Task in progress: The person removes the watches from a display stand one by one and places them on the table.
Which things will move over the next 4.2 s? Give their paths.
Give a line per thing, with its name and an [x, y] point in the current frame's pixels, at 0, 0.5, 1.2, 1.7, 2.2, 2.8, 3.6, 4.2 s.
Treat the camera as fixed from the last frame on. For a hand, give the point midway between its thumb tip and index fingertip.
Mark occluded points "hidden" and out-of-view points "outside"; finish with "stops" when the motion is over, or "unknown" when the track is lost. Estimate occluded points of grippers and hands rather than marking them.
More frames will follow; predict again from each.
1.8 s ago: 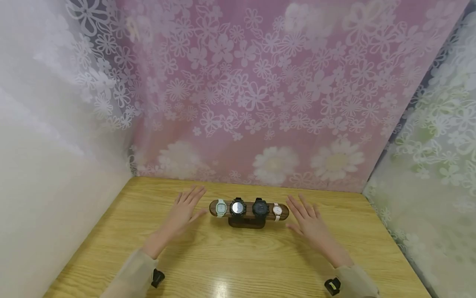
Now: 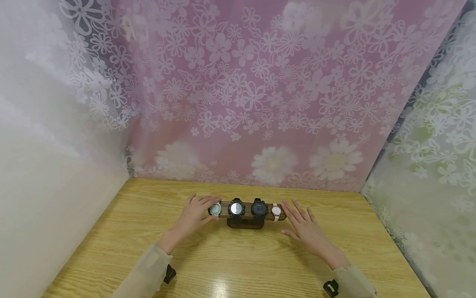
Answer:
mint green digital watch: [215, 209] [217, 210] [205, 207] [188, 203] [178, 206] [175, 208] [181, 215] [181, 215]
left hand: [225, 208] [226, 208] [215, 206] [198, 202] [187, 205] [183, 207] [188, 214] [190, 214]

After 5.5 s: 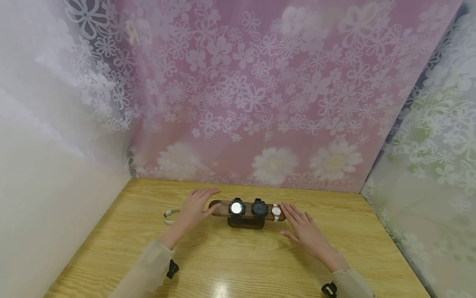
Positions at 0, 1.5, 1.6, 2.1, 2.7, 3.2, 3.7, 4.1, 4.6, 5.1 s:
black sports watch: [237, 208] [235, 208] [233, 208] [224, 207] [217, 207] [209, 205] [197, 200] [190, 201] [173, 201] [155, 207]
left hand: [226, 198] [244, 209] [243, 209] [234, 208] [227, 207] [220, 206] [208, 200] [200, 200] [183, 200] [166, 205]

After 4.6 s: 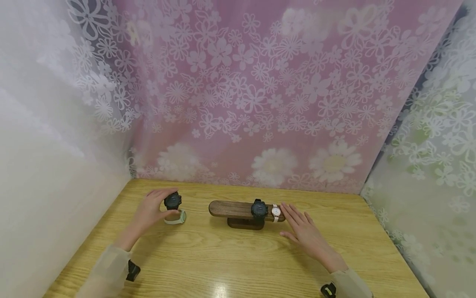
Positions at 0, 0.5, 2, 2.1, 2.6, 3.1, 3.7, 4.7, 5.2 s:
black sports watch: [173, 201] [155, 207] [149, 215] [149, 215] [148, 217] [145, 216] stops
left hand: [183, 201] [165, 206] [160, 214] [159, 215] [160, 216] [163, 205] [180, 196] [230, 208] [238, 216]

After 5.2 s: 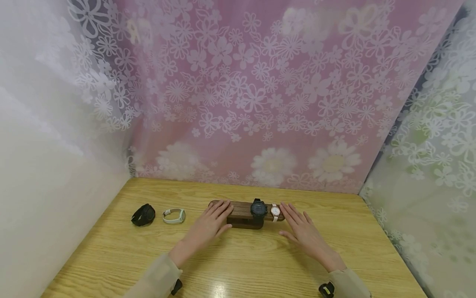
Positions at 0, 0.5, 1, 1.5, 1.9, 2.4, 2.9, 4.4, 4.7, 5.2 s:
rose gold watch with white face: [275, 212] [275, 212] [275, 212] [275, 211] [279, 211] [290, 211] [299, 213] [303, 225] [303, 225] [310, 225]
right hand: [284, 218] [284, 210] [276, 210] [275, 211] [279, 211] [289, 210] [298, 212] [306, 225] [306, 225] [304, 217]

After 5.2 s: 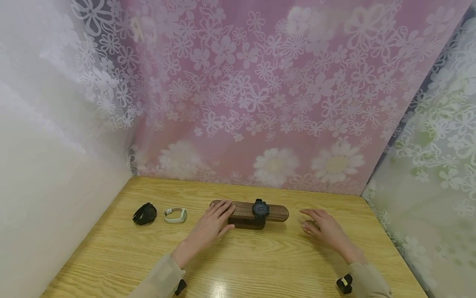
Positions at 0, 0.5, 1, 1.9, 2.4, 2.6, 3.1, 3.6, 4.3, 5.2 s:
black watch with dark blue face: [260, 209] [260, 209] [260, 209] [261, 209] [267, 210] [270, 211] [278, 211] [288, 212] [303, 211] [339, 215]
right hand: [306, 218] [296, 212] [279, 208] [264, 210] [271, 211] [274, 211] [282, 211] [291, 211] [308, 212] [341, 216]

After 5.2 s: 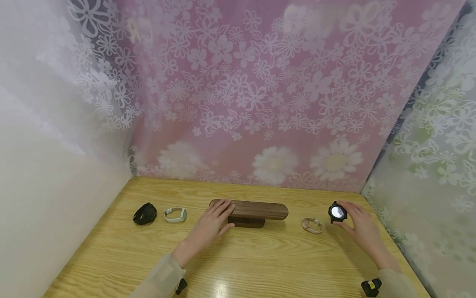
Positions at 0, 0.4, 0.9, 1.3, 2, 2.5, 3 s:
black watch with dark blue face: [338, 213] [344, 218] [342, 222] [341, 225] stops
right hand: [340, 214] [348, 219] [344, 222] [341, 223] [339, 224] [339, 224] [337, 218]

